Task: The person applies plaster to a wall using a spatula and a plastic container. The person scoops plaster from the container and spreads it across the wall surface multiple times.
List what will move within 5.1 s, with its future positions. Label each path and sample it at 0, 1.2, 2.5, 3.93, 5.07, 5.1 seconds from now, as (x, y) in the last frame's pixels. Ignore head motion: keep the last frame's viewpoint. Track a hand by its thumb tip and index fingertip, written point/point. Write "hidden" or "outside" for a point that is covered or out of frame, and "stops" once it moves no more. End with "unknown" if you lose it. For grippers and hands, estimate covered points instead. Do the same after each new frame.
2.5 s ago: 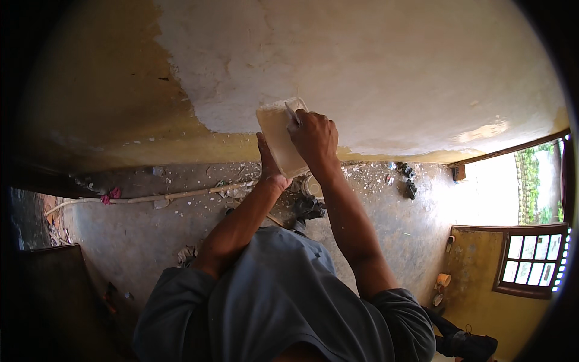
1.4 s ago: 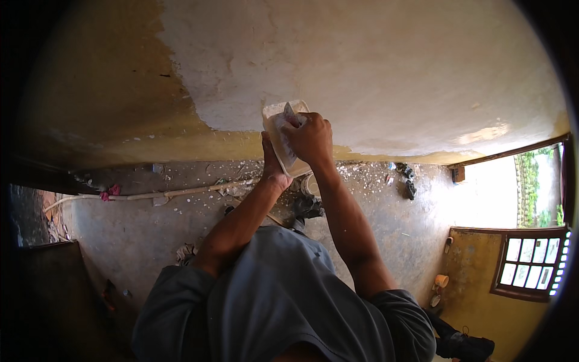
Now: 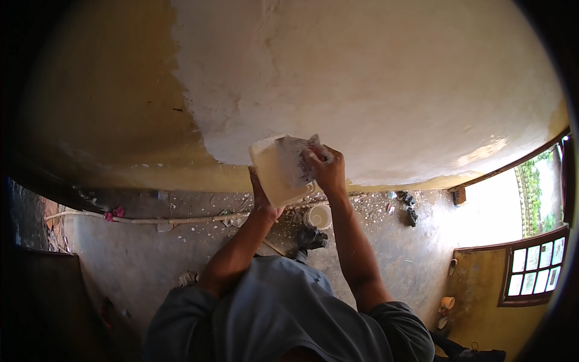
white plastic plaster container: (279, 172) (194, 184) hidden (185, 187) stops
red plaster-coated spatula: (299, 157) (283, 145) (281, 157) (249, 158) (278, 166) (276, 164)
left hand: (248, 166)/(275, 155) (166, 189)/(185, 174) unknown
right hand: (309, 152)/(311, 150) (285, 141)/(282, 139) (275, 157)/(283, 159) (252, 166)/(257, 156) (269, 167)/(273, 168) (271, 163)/(276, 164)

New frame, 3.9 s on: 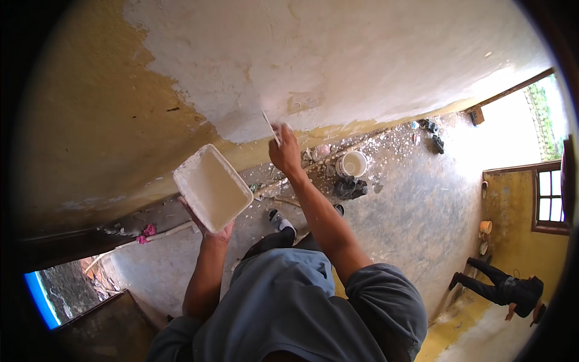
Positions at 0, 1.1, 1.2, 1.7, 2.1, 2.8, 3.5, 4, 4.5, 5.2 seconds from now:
white plastic plaster container: (214, 188) (218, 183) (217, 185) (217, 183) (218, 187) (270, 162) (266, 153) (219, 167) (215, 179) (209, 195)
red plaster-coated spatula: (272, 129) (304, 127) (301, 125) (308, 120) (303, 124) (274, 152) (314, 124) (313, 87) (309, 95) (318, 129)
left hand: (181, 199)/(202, 176) (187, 195)/(205, 170) (187, 195)/(204, 170) (185, 191)/(206, 165) (187, 194)/(205, 170) (242, 163)/(258, 141) (232, 164)/(253, 137) (187, 185)/(205, 157) unknown
right hand: (279, 137)/(281, 124) (295, 131)/(299, 130) (296, 126)/(301, 126) (297, 125)/(309, 119) (298, 127)/(303, 124) (279, 148)/(290, 126) (327, 117)/(322, 111) (315, 97)/(315, 91) (308, 92)/(304, 92) (321, 134)/(322, 130)

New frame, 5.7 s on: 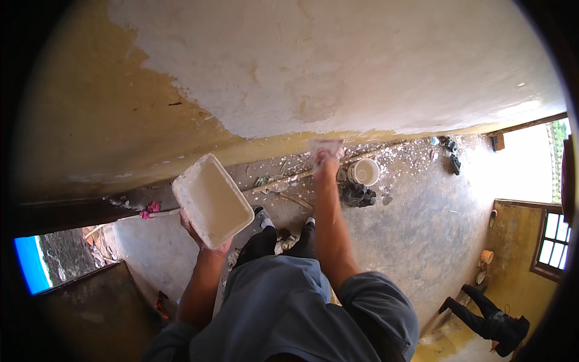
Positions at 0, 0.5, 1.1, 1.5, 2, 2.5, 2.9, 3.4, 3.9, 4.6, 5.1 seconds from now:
white plastic plaster container: (213, 201) (216, 196) (219, 199) (219, 201) (217, 194) (219, 192) (228, 188) (251, 183) (255, 183) (217, 174) (214, 183)
red plaster-coated spatula: (326, 151) (320, 144) (321, 143) (304, 135) (280, 83) (335, 117) (208, 96) (255, 167) (275, 162) (316, 111) (330, 112)
left hand: (181, 211)/(201, 186) (179, 210)/(202, 181) (185, 208)/(203, 186) (186, 213)/(203, 189) (185, 199)/(203, 178) (187, 198)/(204, 178) (198, 187)/(216, 168) (216, 179)/(245, 152) (220, 171)/(251, 146) (184, 181)/(203, 158) (182, 192)/(201, 168)
right hand: (320, 151)/(323, 146) (315, 145)/(320, 141) (317, 143)/(321, 137) (303, 145)/(313, 135) (289, 107)/(300, 102) (332, 125)/(334, 125) (214, 113)/(221, 90) (261, 165)/(270, 146) (281, 154)/(280, 150) (324, 111)/(320, 110) (343, 114)/(333, 117)

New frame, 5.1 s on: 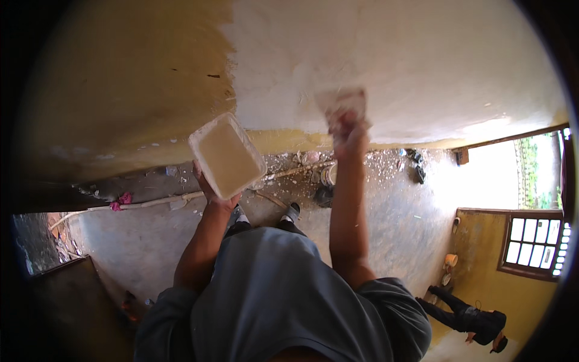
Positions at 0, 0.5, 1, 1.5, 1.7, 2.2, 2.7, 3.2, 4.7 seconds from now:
red plaster-coated spatula: (343, 108) (321, 104) (374, 56) (300, 85) (313, 127) (327, 100) (370, 48) (343, 80) hidden
left hand: (194, 159)/(215, 140) (191, 159)/(213, 142) (196, 157)/(220, 140) (185, 162)/(205, 142) (188, 160)/(209, 141) (190, 164)/(213, 145) (191, 162)/(212, 146) (193, 161)/(214, 144) (205, 153)/(226, 135)
right hand: (353, 111)/(346, 112) (325, 107)/(326, 102) (389, 46)/(386, 43) (289, 103)/(294, 92) (314, 125)/(310, 121) (327, 96)/(330, 93) (374, 42)/(374, 36) (334, 86)/(347, 77) unknown

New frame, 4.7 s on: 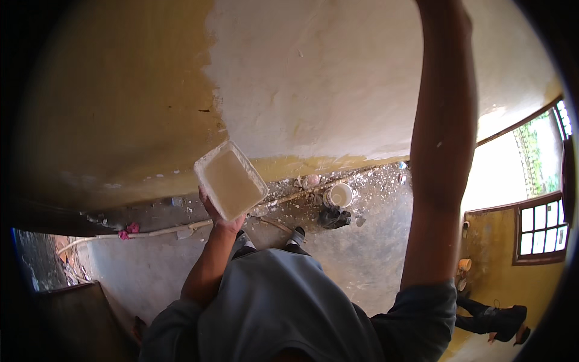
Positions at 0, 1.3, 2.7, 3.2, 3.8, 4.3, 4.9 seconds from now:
white plastic plaster container: (231, 180) (234, 189) (234, 185) (244, 180) (248, 179) (237, 175) (203, 183)
red plaster-coated spatula: hidden (341, 130) (289, 117) (248, 173) (249, 173) (279, 158) (288, 158)
left hand: (202, 183)/(220, 165) (205, 194)/(221, 176) (207, 189)/(224, 173) (215, 181)/(234, 162) (221, 176)/(239, 159) (207, 175)/(228, 159) (175, 190)/(192, 172)

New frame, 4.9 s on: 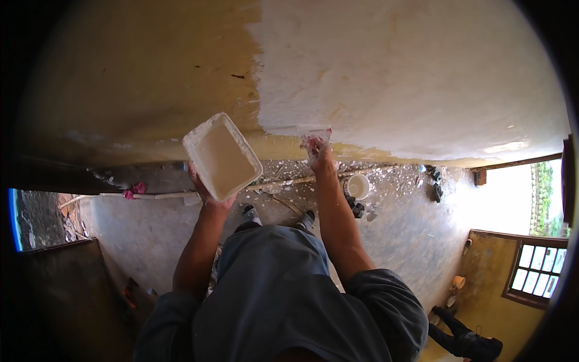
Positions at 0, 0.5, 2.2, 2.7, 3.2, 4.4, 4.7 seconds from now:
white plastic plaster container: (223, 157) (228, 161) (251, 164) (254, 164) (219, 153) (235, 164) (247, 161)
red plaster-coated spatula: (316, 139) (334, 106) (250, 151) (256, 151) (301, 147) (246, 124) (251, 148)
left hand: (189, 161)/(211, 142) (196, 165)/(216, 146) (217, 162)/(244, 145) (218, 160)/(245, 141) (184, 163)/(205, 141) (201, 164)/(225, 143) (214, 158)/(240, 141)
right hand: (316, 138)/(316, 136) (339, 100)/(338, 99) (260, 145)/(269, 140) (271, 144)/(273, 143) (304, 158)/(303, 154) (265, 132)/(267, 134) (259, 137)/(267, 133)

